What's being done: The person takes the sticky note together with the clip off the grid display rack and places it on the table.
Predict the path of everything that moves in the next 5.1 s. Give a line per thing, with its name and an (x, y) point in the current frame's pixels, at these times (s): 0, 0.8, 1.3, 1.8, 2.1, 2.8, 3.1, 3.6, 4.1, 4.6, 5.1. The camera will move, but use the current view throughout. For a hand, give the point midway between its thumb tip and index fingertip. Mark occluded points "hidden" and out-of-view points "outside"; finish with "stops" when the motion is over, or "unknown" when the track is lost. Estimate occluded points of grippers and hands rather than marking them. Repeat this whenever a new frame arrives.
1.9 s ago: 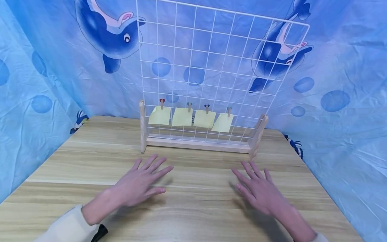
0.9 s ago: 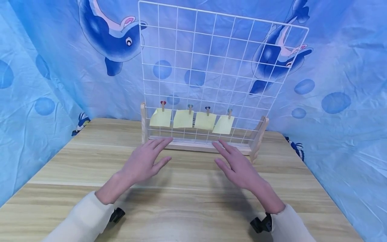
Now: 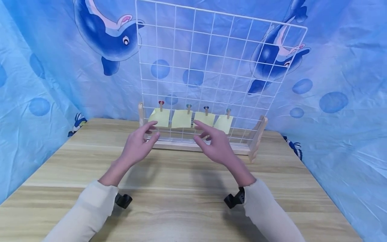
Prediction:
left hand: (154, 128) (149, 127) (149, 127) (147, 124) (147, 123) (147, 124) (148, 125) stops
right hand: (190, 130) (168, 122) (164, 115) (159, 106) (158, 104) (156, 102) (156, 103) (156, 104) (156, 103) (156, 101) (157, 100)

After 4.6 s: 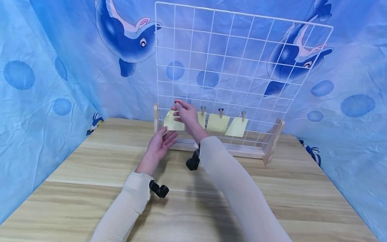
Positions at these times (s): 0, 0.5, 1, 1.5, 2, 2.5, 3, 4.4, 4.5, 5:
yellow sticky note: (173, 122) (173, 122) (173, 122) (172, 122) (171, 121) (175, 131) (174, 146) (159, 158) (158, 159) (152, 162)
wooden clip with red top: (177, 105) (178, 104) (181, 107) (187, 110) (192, 121) (203, 138) (219, 149) (255, 161) (256, 163) (260, 168)
left hand: (164, 127) (162, 128) (161, 128) (160, 128) (157, 127) (159, 133) (158, 145) (143, 155) (143, 156) (138, 158)
right hand: (171, 102) (172, 101) (175, 104) (180, 108) (187, 120) (198, 138) (215, 148) (252, 161) (253, 163) (257, 165)

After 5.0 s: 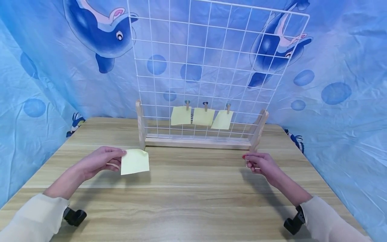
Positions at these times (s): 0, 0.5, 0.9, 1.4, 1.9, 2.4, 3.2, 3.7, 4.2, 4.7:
yellow sticky note: (135, 162) (131, 165) (129, 168) (130, 171) (131, 172) (130, 171) (132, 169) (130, 165) (134, 175) (134, 175)
wooden clip with red top: (245, 160) (248, 164) (251, 169) (254, 174) stops
left hand: (121, 158) (119, 160) (118, 163) (118, 162) (120, 161) (120, 159) (121, 155) (120, 152) stops
right hand: (242, 158) (245, 161) (249, 165) (251, 169) (251, 170) (251, 169) (251, 168) (251, 167) (251, 168) (249, 164)

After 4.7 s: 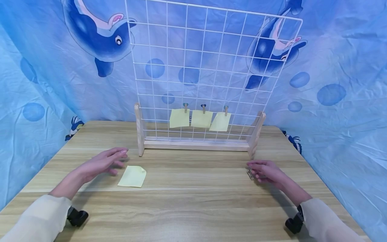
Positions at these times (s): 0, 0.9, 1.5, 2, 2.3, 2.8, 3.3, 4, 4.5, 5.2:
left hand: (119, 152) (131, 148) (143, 146) (151, 141) (155, 138) (161, 133) (163, 129) (167, 126) (170, 125) (171, 126)
right hand: (247, 165) (236, 161) (225, 156) (209, 150) (201, 148) (194, 139) (186, 124) (183, 108) stops

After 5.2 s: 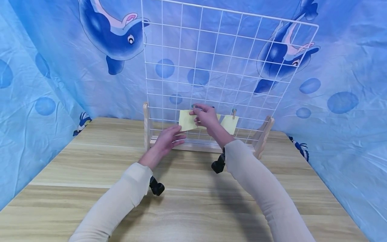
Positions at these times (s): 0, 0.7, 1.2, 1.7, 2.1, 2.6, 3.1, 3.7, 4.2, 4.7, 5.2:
yellow sticky note: (187, 120) (187, 121) (187, 124) (187, 132) (187, 140) (185, 148) (182, 158) (178, 164) (174, 173) (172, 179) (171, 181)
wooden clip with teal top: (193, 108) (194, 108) (196, 107) (198, 115) (203, 124) (212, 134) (222, 143) (230, 151) (235, 163) (235, 174) (236, 179)
left hand: (178, 127) (178, 127) (176, 129) (174, 136) (173, 140) (171, 145) (169, 150) (166, 155) (163, 163) (163, 169) (162, 170)
right hand: (190, 106) (191, 105) (191, 104) (194, 114) (199, 123) (208, 132) (218, 141) (227, 150) (232, 161) (231, 172) (231, 178)

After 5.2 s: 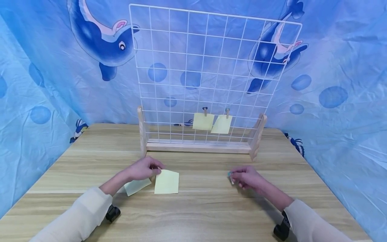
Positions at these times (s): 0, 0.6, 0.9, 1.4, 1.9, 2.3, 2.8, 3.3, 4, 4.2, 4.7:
left hand: (158, 172) (158, 173) (158, 173) (159, 172) (163, 167) (172, 162) (179, 154) (183, 142) (189, 127) (190, 125) (191, 123)
right hand: (227, 177) (229, 177) (230, 176) (230, 175) (227, 170) (223, 162) (214, 149) (208, 132) (204, 111) (202, 108) (198, 107)

